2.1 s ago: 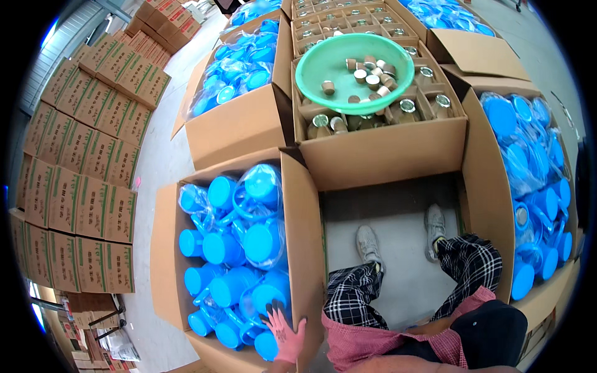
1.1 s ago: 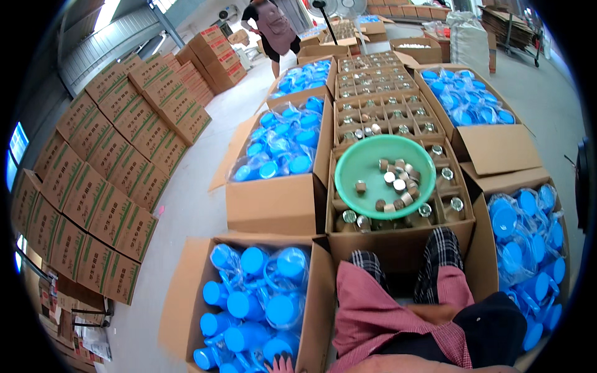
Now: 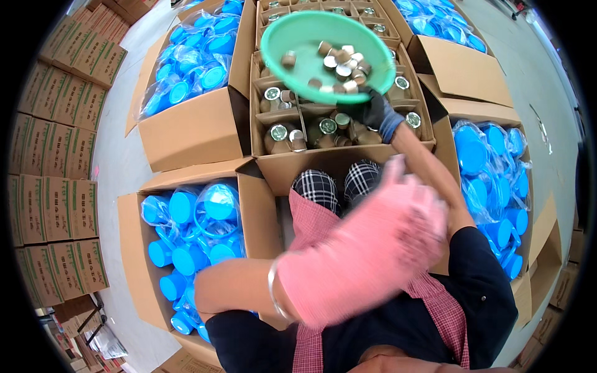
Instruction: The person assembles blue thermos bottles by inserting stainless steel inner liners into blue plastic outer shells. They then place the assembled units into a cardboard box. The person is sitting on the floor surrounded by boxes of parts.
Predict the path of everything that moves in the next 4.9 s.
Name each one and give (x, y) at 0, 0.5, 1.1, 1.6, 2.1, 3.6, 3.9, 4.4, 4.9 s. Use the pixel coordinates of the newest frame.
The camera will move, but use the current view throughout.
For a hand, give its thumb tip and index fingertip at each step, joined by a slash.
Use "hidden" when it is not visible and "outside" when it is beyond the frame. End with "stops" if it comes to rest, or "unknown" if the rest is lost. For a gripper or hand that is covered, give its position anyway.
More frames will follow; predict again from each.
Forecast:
green plastic basin of stoppers: (326, 58) (359, 14) stops
foil-topped cork stopper: (298, 140) (301, 132) (299, 136) (297, 139) (297, 139) (303, 123) (334, 120) (336, 122) (330, 120)
foil-topped cork stopper: hidden (349, 141) (349, 141) (349, 141) (349, 141) (349, 141) (349, 141) (349, 141) (307, 141)
foil-topped cork stopper: hidden (349, 121) (362, 122) (372, 122) (370, 124) (379, 122) stops
left hand: (413, 239)/(413, 209) (303, 143)/(296, 130) (308, 146)/(292, 136) (379, 135)/(370, 116) (382, 128)/(368, 113) (304, 129)/(296, 118) (334, 131)/(333, 116) (330, 127)/(326, 114) (307, 148)/(297, 145)
right hand: (364, 80)/(348, 82) (335, 93)/(332, 86) (413, 122)/(420, 109) (404, 122)/(417, 110) (398, 128)/(413, 111) (413, 84)/(411, 75) (411, 86)/(407, 77) (409, 91)/(408, 84) (349, 137)/(344, 128)

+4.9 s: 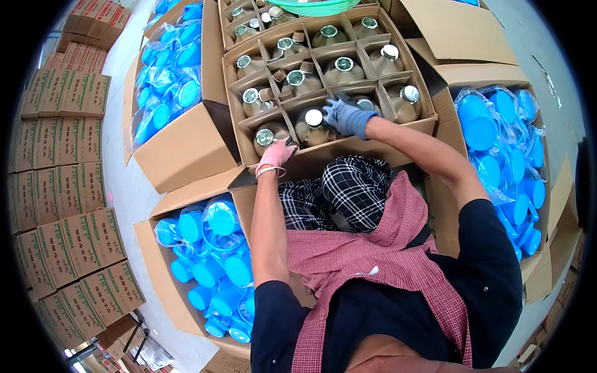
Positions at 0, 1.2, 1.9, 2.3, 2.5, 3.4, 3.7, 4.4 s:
foil-topped cork stopper: (287, 145) (253, 139) stops
foil-topped cork stopper: hidden hidden hidden (353, 20) (367, 24) (361, 21) stops
foil-topped cork stopper: (266, 94) (266, 94) (248, 95) (222, 71) (229, 64) stops
foil-topped cork stopper: hidden hidden hidden (267, 66) (267, 66) (261, 59) (272, 48) (273, 46)
foil-topped cork stopper: (298, 37) (298, 37) (298, 37) (298, 37) (298, 37) (287, 38) (288, 30) (312, 29)
left hand: (291, 149)/(282, 147) (270, 136)/(253, 134) (262, 112)/(254, 94) (238, 76)/(227, 71) (235, 64)/(225, 66) (272, 66)/(258, 61) (280, 50)/(264, 45) (271, 61)/(265, 52)
right hand: (332, 127)/(325, 117) (326, 68)/(330, 54) (301, 79)/(294, 71) (349, 27)/(353, 17) (362, 27)/(365, 16) (285, 47)/(279, 43) (287, 34)/(284, 23) (304, 40)/(310, 31)

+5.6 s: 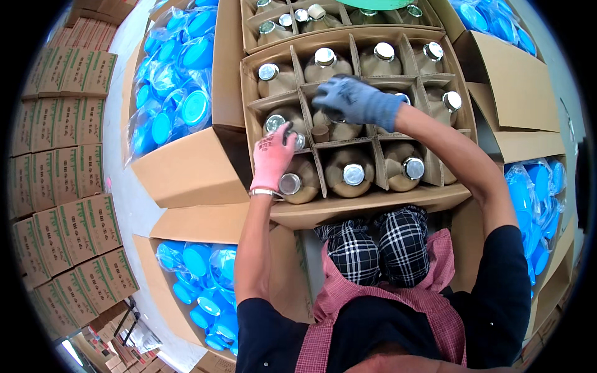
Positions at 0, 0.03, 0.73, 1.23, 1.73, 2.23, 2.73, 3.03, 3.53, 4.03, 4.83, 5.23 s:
blue thermos shell with handles: (229, 266) (229, 266) (229, 266) (229, 266) (229, 266) (229, 266) (229, 266) (229, 266) (259, 308) (277, 365) (400, 356) (395, 349)
blue thermos cup lid: (258, 317) (258, 317) (258, 317) (258, 317) (258, 317) (258, 317) (258, 317) (258, 317) (258, 317) outside outside outside
blue thermos shoulder collar: hidden hidden hidden hidden hidden hidden hidden hidden (246, 284) (242, 340) (391, 341) (391, 321)
clear plastic bag: hidden hidden hidden hidden hidden hidden (269, 302) (269, 302) (255, 298) (278, 344) (265, 326) (260, 318)
foil-topped cork stopper: (326, 101) (328, 105) (343, 106) stops
foil-topped cork stopper: (296, 141) (297, 139) (275, 119) (282, 120) stops
left hand: (298, 134)/(291, 126) (300, 136)/(293, 127) (288, 128)/(268, 112) (305, 148)/(293, 126) (279, 223)/(260, 209) (265, 297)/(255, 292) (223, 286)/(215, 287) (220, 274)/(206, 270) (236, 280)/(220, 274) (212, 352)/(202, 352) (389, 372)/(373, 329) (373, 316)/(367, 272)
right hand: (336, 112)/(317, 104) (333, 117)/(318, 110) (332, 36)/(346, 14) (327, 156)/(322, 135) (531, 158)/(538, 140) (498, 186)/(509, 169) (420, 244)/(422, 233) (424, 238)/(426, 230) (453, 222)/(462, 213) (426, 217)/(433, 201) (433, 323)/(438, 300) (406, 315)/(422, 279)

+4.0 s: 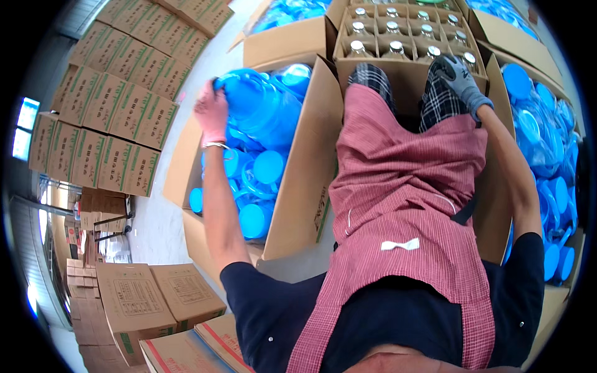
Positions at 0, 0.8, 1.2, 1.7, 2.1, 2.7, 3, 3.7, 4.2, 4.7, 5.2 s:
blue thermos shell with handles: (266, 114) (415, 66) (405, 62) (405, 51) (427, 81) (418, 94) (413, 85) (405, 89) (397, 82) (388, 72) (399, 72)
blue thermos cup lid: (239, 94) outside outside outside (552, 123) (531, 104) hidden hidden hidden hidden hidden
blue thermos shoulder collar: (252, 104) (394, 39) (397, 43) (391, 48) (383, 41) (393, 48) (400, 41) (394, 42) (384, 29) (369, 23) (351, 1)
left hand: (224, 84)/(218, 78) outside (376, 3)/(377, 3) (340, 1)/outside (364, 5)/(376, 10) (373, 21)/(386, 29) (358, 17)/(375, 28) (368, 31)/(370, 28) (365, 10)/(366, 18) (351, 9)/(366, 22) (354, 14)/outside
right hand: (440, 71)/(441, 55) (440, 61)/(427, 28) (397, 12)/outside outside (556, 134)/(566, 128) (514, 109)/(522, 97) (413, 25)/(407, 19) (388, 29)/(385, 12) (390, 20)/(389, 20) (360, 18)/outside (364, 7)/outside

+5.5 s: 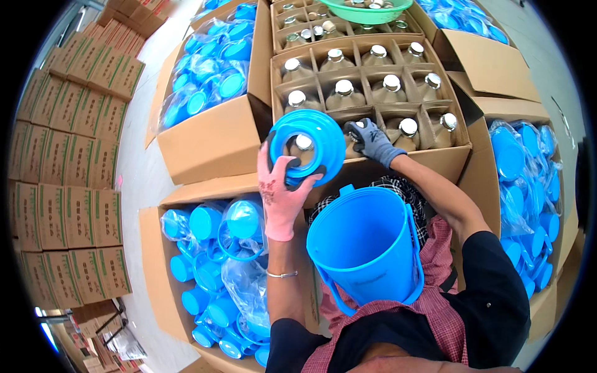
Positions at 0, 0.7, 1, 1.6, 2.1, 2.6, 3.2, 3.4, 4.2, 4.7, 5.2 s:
blue thermos shoulder collar: (306, 147) (291, 152) (296, 101) (377, 39) (374, 34) (383, 34) (381, 54) (375, 59) (371, 51) outside (358, 125)
shiny steel thermos liner: (356, 138) (403, 72) (401, 70) (402, 72) (396, 72) (395, 76) (394, 65) (385, 66) (377, 62) (370, 118) (387, 194)
foil-topped cork stopper: (359, 126) (410, 8) (381, 24) (350, 32) (348, 27) (359, 23) (362, 41) (353, 48) (351, 34) hidden hidden
left hand: (318, 176)/(294, 162) (275, 174)/(263, 170) (273, 128)/(255, 114) (377, 60)/(314, 10) (392, 47)/(317, 3) (379, 44)/outside (386, 75)/(334, 10) (377, 93)/(334, 15) (383, 84)/(330, 17) outside (321, 91)/(339, 89)
right hand: (356, 148)/(348, 124) (399, 31)/outside (371, 48)/(382, 3) (436, 26)/(414, 10) (439, 34)/(414, 18) (434, 45)/(419, 26) (429, 47)/(413, 33) (423, 50)/(405, 38) (411, 21)/(377, 16) outside (408, 117)/(374, 120)

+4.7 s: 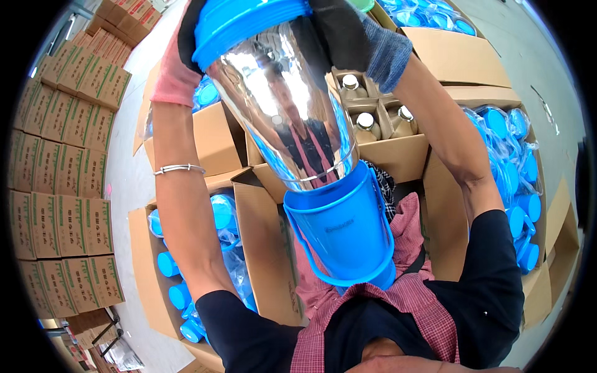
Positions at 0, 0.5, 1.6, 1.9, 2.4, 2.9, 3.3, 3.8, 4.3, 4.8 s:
blue thermos shell with handles: (341, 228) (341, 228) (364, 231) (378, 249) (390, 254) (395, 247) (390, 248) (383, 265) (387, 247) (373, 269)
blue thermos shoulder collar: (250, 21) (301, 118) (347, 159) (374, 221) (433, 219) (433, 211) (429, 210) (424, 266) (413, 213) (397, 269)
shiny steel thermos liner: (285, 107) (318, 167) hidden hidden hidden hidden hidden hidden hidden hidden
foil-topped cork stopper: hidden hidden hidden (374, 143) hidden hidden hidden hidden hidden (397, 223)
left hand: outside (268, 94)/(288, 90) (325, 158)/(326, 140) (337, 195)/(341, 183) (343, 277)/(381, 274) (428, 312)/(415, 263) (398, 297)/(388, 263) (320, 275)/(351, 283) (384, 305)/(383, 275) (411, 309)/(422, 303)
right hand: outside (334, 105)/(315, 113) (381, 136)/(371, 110) (385, 200)/(343, 162) (456, 202)/(427, 154) (439, 181)/(425, 148) (435, 191)/(419, 148) (448, 258)/(407, 203) (413, 193)/(394, 160) (393, 265)/(360, 231)

